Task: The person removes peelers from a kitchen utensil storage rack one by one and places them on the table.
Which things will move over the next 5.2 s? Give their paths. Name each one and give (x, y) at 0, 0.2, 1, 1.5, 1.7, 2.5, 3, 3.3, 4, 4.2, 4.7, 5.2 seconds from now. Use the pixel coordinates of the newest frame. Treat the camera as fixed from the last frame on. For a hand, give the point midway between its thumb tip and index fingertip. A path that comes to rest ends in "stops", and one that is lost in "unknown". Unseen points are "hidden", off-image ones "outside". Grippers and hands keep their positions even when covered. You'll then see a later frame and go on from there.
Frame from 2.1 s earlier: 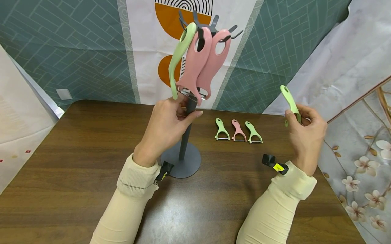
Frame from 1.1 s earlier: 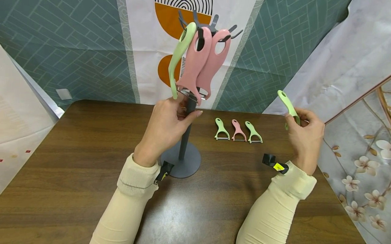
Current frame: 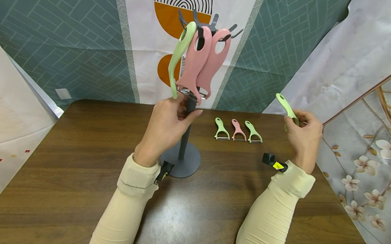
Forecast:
green peeler: (289, 111) (288, 111) (287, 112) (287, 112) (287, 113) (286, 114) (286, 114) (285, 115) (284, 118) (283, 120) (280, 121) (279, 124)
right hand: (289, 114) (288, 114) (288, 115) (287, 115) (287, 115) (286, 116) (286, 117) (285, 117) (284, 119) (282, 121) (279, 122) (278, 126)

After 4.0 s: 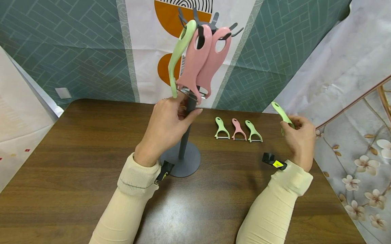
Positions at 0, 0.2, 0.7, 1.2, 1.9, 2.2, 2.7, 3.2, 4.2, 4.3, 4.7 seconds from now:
green peeler: (285, 117) (283, 119) (281, 121) (280, 123) (278, 127) (278, 127) (277, 128) stops
right hand: (284, 119) (282, 120) (279, 122) (278, 126) (277, 129) (277, 130) (277, 130) stops

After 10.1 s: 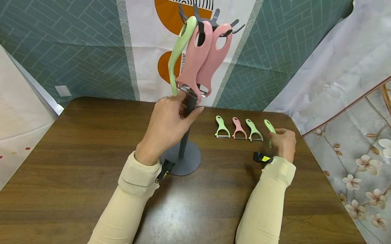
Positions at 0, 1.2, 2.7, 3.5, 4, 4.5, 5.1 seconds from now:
green peeler: (273, 131) (275, 133) (272, 136) (270, 137) (269, 138) stops
right hand: (272, 132) (274, 135) (272, 139) (271, 141) (269, 141) (269, 142) (270, 134)

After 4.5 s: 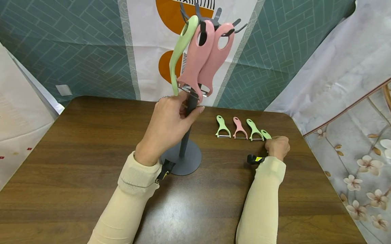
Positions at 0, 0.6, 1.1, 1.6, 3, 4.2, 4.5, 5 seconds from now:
gray utensil rack: (191, 106) (191, 106) (191, 106) (191, 106) (196, 111) (198, 113) stops
left hand: (195, 111) (196, 111) (196, 111) (196, 111) (201, 111) (205, 113) stops
right hand: (270, 142) (271, 134) (273, 124) (278, 118) (277, 100) (270, 93) (267, 92) (265, 96)

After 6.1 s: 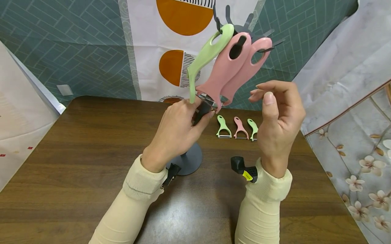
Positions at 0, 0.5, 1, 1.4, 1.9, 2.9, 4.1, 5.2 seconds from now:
pink peeler: (244, 74) (244, 74) (244, 74) (244, 74) (250, 77) (264, 85) (263, 81) (274, 77)
left hand: (207, 114) (207, 114) (208, 115) (207, 115) (210, 115) (210, 122) (208, 114) (206, 112)
right hand: (263, 89) (253, 87) (248, 89) (242, 89) (241, 89) (243, 87) (257, 79) (264, 79)

